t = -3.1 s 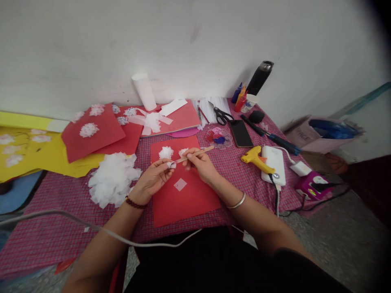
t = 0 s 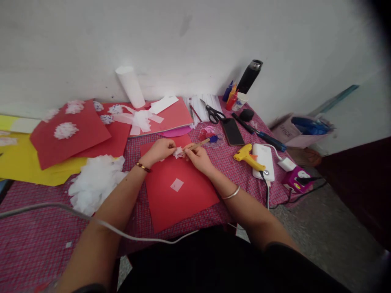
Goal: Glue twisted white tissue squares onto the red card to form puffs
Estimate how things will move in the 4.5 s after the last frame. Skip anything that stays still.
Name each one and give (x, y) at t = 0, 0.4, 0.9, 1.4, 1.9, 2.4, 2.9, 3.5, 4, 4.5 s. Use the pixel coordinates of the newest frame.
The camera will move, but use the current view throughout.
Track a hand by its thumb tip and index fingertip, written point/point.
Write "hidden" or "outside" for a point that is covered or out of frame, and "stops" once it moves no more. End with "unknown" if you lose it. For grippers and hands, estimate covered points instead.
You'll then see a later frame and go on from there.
flat wooden craft stick: (196, 146) (196, 146) (191, 149) (192, 149) (198, 144) (201, 144) (193, 153) (196, 149) (190, 154) (193, 155)
white tissue square: (177, 185) (177, 185) (177, 185) (177, 185) (177, 185) (181, 185) (173, 169) (173, 165) stops
left hand: (175, 150)/(174, 153) (176, 154)/(177, 153) (177, 151)/(176, 153) (177, 151)/(176, 153) (171, 161)/(171, 161) (179, 183)/(177, 184) (168, 167)/(164, 162) (170, 163)/(168, 166) (169, 161)/(166, 165) (168, 162)/(164, 160)
right hand: (184, 149)/(183, 152) (185, 150)/(186, 153) (182, 153)/(178, 156) (184, 151)/(180, 154) (188, 145)/(187, 149) (190, 144)/(189, 147) (181, 157)/(179, 159) (185, 152)/(183, 155) (179, 157)/(178, 160) (180, 158)/(177, 159)

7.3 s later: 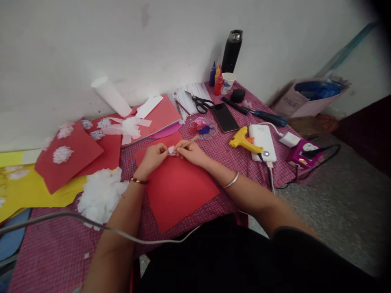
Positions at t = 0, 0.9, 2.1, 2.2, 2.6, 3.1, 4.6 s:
flat wooden craft stick: (186, 145) (190, 141) (187, 145) (186, 147) (180, 154) (180, 156) (181, 157)
white tissue square: hidden hidden (149, 169) (158, 166) (160, 176) (162, 174) (162, 170)
white tissue square: hidden hidden (149, 172) (158, 170) (165, 181) stops
white tissue square: hidden hidden (148, 174) (157, 172) (160, 181) stops
left hand: (167, 152)/(167, 154) (152, 145)/(155, 145) (146, 166)/(145, 167) (156, 165)/(156, 165) (159, 172)/(159, 179) (163, 176)/(163, 177) (161, 172)/(161, 173)
right hand: (177, 149)/(176, 151) (183, 141)/(182, 143) (176, 149)/(175, 150) (174, 152)/(173, 154) (170, 159)/(170, 162) (169, 163)/(169, 165) (168, 159)/(165, 161)

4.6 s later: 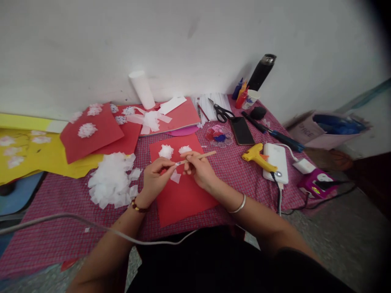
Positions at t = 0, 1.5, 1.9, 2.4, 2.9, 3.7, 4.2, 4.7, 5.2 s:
flat wooden craft stick: (198, 157) (203, 146) (200, 147) (208, 144) (203, 146) (192, 158) (193, 155) (195, 157) (203, 145)
white tissue square: (177, 164) (188, 149) (187, 149) hidden hidden hidden hidden hidden hidden
white tissue square: (176, 177) (176, 177) (176, 177) (176, 177) (177, 177) (170, 167) (169, 163) (176, 165) (188, 149)
left hand: (176, 167)/(176, 167) (184, 149)/(183, 153) (184, 149)/(183, 152) (182, 144)/(182, 150) (176, 177)/(178, 176) (172, 165)/(172, 167) (168, 165)/(165, 162) (174, 169)/(176, 168) (186, 151)/(187, 150)
right hand: (186, 155)/(182, 157) (194, 145)/(193, 151) (191, 148)/(188, 154) (201, 139)/(198, 145) (198, 140)/(196, 148) (183, 159)/(180, 162) (186, 154)/(183, 157) (187, 152)/(180, 159) (199, 140)/(197, 144)

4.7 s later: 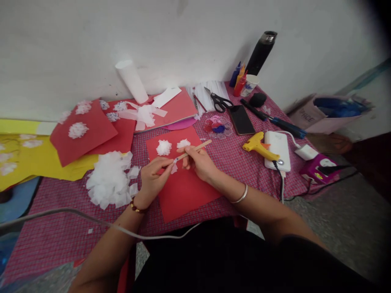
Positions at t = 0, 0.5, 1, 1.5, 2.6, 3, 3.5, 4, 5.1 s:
flat wooden craft stick: (194, 151) (201, 137) (206, 133) (201, 136) (207, 133) (204, 137) (188, 154) (189, 152) (208, 134)
white tissue square: (175, 161) (186, 143) (188, 143) (187, 142) hidden hidden hidden hidden hidden
white tissue square: (174, 169) (174, 169) (174, 169) (174, 169) (174, 169) (169, 166) (165, 164) (163, 161) (189, 140)
left hand: (173, 165)/(175, 164) (184, 146)/(185, 144) (184, 147)/(187, 147) (186, 143)/(185, 145) (174, 165)/(173, 163) (171, 167)/(165, 169) (170, 166)/(168, 163) (161, 157)/(163, 159) (187, 139)/(187, 137)
right hand: (185, 147)/(178, 154) (197, 132)/(195, 137) (199, 131)/(198, 136) (193, 138)/(191, 143) (200, 129)/(199, 135) (196, 133)/(197, 138) (178, 159)/(176, 158) (181, 155)/(178, 153) (200, 129)/(199, 136)

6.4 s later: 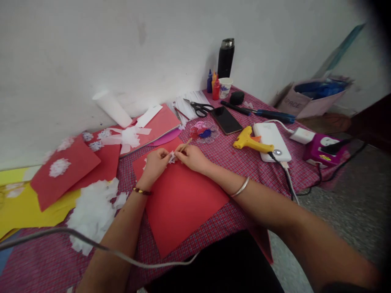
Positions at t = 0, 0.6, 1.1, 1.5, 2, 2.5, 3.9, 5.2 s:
flat wooden craft stick: (184, 146) (193, 142) (191, 142) (193, 143) (190, 144) (190, 143) (187, 166) (197, 165)
white tissue square: hidden hidden hidden hidden hidden (131, 203) (159, 182) (162, 177)
left hand: (172, 155)/(170, 160) (116, 183)/(119, 182) (118, 199)/(119, 202) (115, 205)/(108, 215) (119, 212)/(115, 215) (130, 203)/(130, 210) (166, 184)/(161, 185) (166, 178)/(164, 177)
right hand: (175, 154)/(175, 157) (182, 143)/(184, 147) (180, 145)/(183, 149) (182, 147)/(183, 149) (182, 147)/(182, 149) (182, 148)/(182, 149) (171, 172)/(176, 169) (180, 169)/(180, 172)

